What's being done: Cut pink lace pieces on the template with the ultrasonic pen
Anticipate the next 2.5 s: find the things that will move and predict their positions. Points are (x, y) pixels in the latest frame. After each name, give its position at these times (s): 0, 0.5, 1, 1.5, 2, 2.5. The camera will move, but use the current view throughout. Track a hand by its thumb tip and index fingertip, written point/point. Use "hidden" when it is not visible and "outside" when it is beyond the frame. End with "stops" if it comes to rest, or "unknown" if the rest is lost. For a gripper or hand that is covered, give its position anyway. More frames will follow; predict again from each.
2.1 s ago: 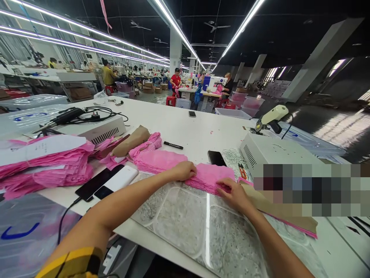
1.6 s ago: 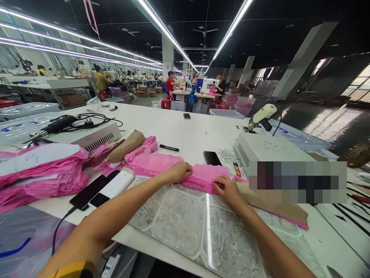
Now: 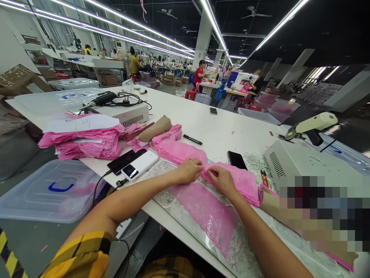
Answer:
pink lace piece: (234, 178) (222, 172) (255, 165) (267, 244) (265, 249) (265, 249)
brown paper pattern strip: (304, 225) (304, 225) (304, 225) (304, 225) (313, 222) (308, 221)
left hand: (201, 173)/(201, 172) (207, 173)/(205, 174) (248, 173)/(244, 173) (242, 243)/(243, 244) (274, 207)/(272, 200) (274, 212)/(279, 196)
right hand: (208, 171)/(207, 174) (220, 163)/(219, 168) (290, 163)/(283, 167) outside (348, 260)/(335, 256) (333, 242)/(337, 232)

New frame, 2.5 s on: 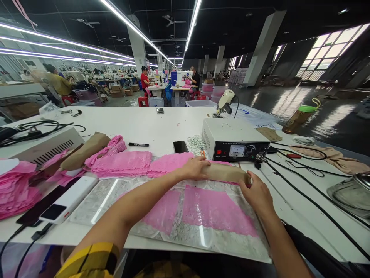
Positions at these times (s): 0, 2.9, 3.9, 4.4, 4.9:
brown paper pattern strip: (227, 174) (74, 174) (71, 180) stops
plain pink fabric piece: hidden hidden (219, 170) (217, 169) (218, 205)
left hand: (208, 179)/(210, 165) (78, 177)/(82, 168) (204, 172)/(204, 168) (203, 169)/(203, 170) unknown

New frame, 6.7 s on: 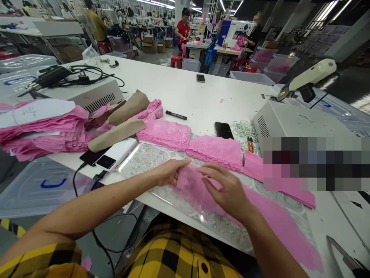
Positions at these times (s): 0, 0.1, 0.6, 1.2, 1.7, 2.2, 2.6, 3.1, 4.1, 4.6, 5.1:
plain pink fabric piece: (197, 182) (203, 186) (203, 187) (193, 187) (192, 185) (191, 185) (187, 183) (192, 173) stops
plain pink fabric piece: (277, 226) (277, 226) (277, 226) (277, 226) (277, 226) (277, 226) (277, 226) (277, 226) (261, 214) (255, 212) (255, 210)
left hand: (196, 161)/(191, 175) (194, 173)/(189, 176) (187, 170)/(190, 171) (171, 169)/(181, 165) (171, 170)/(180, 163) (171, 171)/(179, 163) (161, 166)/(173, 159) (155, 162)/(161, 166) (224, 213)/(234, 202) (221, 213)/(231, 201) (221, 207)/(232, 199)
right hand: (205, 178)/(195, 174) (220, 183)/(214, 180) (223, 209)/(221, 209) (218, 198)/(216, 197) (218, 184)/(218, 188) (219, 182)/(220, 185) (207, 199)/(205, 191) (212, 196)/(209, 190) (300, 247)/(297, 233) (302, 248)/(303, 241) (312, 257)/(311, 247)

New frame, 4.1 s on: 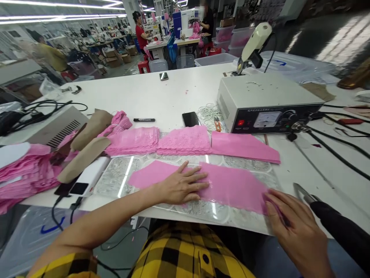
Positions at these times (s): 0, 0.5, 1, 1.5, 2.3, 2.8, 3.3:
black ultrasonic cutting pen: (341, 229) (341, 229) (341, 229) (341, 229) (341, 229) (341, 229) outside
left hand: (199, 199)/(208, 186) (196, 200)/(206, 186) (195, 194)/(205, 183) (224, 202)/(239, 193) (218, 200)/(234, 196) (217, 200)/(233, 197) (232, 208)/(250, 204)
right hand: (265, 205)/(261, 194) (269, 206)/(266, 199) (277, 210)/(273, 202) (297, 224)/(294, 213) (281, 221)/(277, 206) (281, 220)/(275, 208) (313, 230)/(361, 230)

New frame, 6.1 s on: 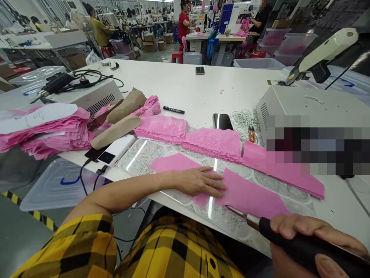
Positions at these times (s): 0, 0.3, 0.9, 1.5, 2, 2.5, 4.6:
black ultrasonic cutting pen: (312, 249) (294, 236) (288, 232) (289, 242) (273, 240) (265, 237) (192, 180)
left hand: (205, 189)/(223, 201) (205, 191)/(222, 202) (206, 190)/(223, 201) (190, 210)/(202, 203) (190, 212)/(203, 203) (189, 213)/(203, 205) (147, 168)/(163, 169)
right hand: (309, 248)/(315, 237) (292, 234)/(297, 224) (280, 227)/(287, 221) (292, 244)/(292, 230) (275, 240)/(275, 226) (265, 236)/(264, 224) (195, 178)/(199, 166)

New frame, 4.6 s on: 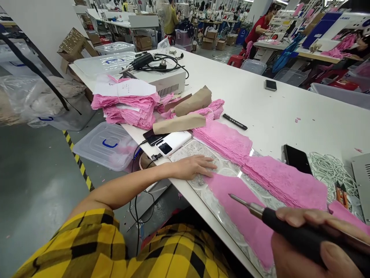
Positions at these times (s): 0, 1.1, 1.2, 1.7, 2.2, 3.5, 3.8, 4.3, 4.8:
black ultrasonic cutting pen: (315, 242) (274, 204) (274, 204) (286, 203) (302, 206) (352, 224) (349, 220) outside outside
left hand: (196, 170)/(213, 179) (197, 173)/(210, 181) (197, 173)/(210, 181) (197, 171)/(209, 180) (195, 169)/(209, 178) (208, 184)/(216, 176) (207, 184)/(217, 176) (205, 180)/(217, 176) (204, 176)/(218, 174)
right hand: (310, 237)/(321, 225) (248, 188)/(255, 187) (249, 189)/(256, 185) (257, 185)/(267, 179) (270, 184)/(282, 181) (304, 191)/(317, 190) (300, 188)/(310, 191) outside outside

